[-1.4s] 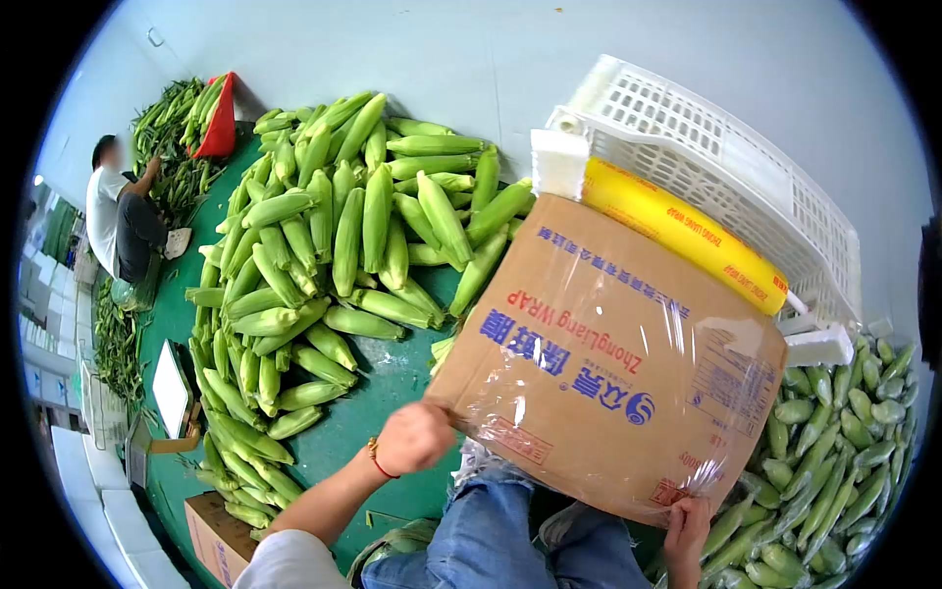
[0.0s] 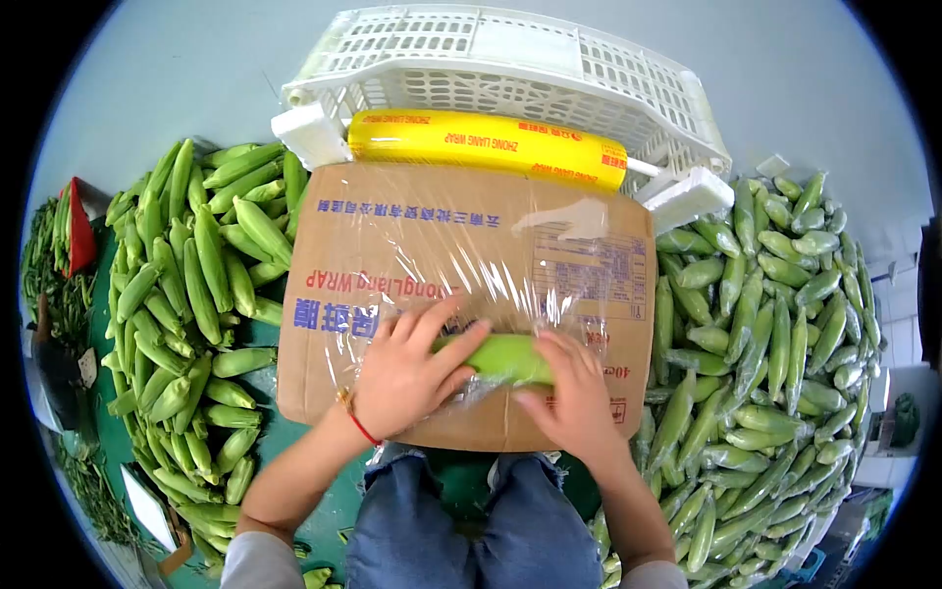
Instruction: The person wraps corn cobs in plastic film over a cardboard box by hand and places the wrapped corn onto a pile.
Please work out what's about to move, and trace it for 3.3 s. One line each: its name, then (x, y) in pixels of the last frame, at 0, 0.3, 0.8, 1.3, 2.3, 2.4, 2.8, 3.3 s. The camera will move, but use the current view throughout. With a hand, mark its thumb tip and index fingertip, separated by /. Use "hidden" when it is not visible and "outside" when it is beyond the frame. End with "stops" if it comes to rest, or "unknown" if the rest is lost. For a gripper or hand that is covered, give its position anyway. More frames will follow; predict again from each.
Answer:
green corn cob: (497, 358) (459, 349) (469, 392) (437, 343) (462, 368) (475, 372) (516, 370) (581, 332)
clear plastic film sheet: (478, 287) (465, 273) (465, 291) (460, 284) (460, 365) (471, 370) (516, 370) (581, 332)
left hand: (456, 380)/(463, 331) (375, 352)/(372, 337) (452, 397)/(430, 328) (455, 255)/(471, 198) (359, 300)/(372, 289) (375, 315)/(395, 323) (481, 425)/(483, 367) (540, 424)/(527, 351)
right hand: (535, 392)/(558, 348) (502, 358)/(529, 324) (495, 385)/(512, 357) (473, 369)/(481, 319) (531, 388)/(524, 362) (561, 381)/(553, 356) (603, 310)/(570, 308) (553, 381)/(540, 320)

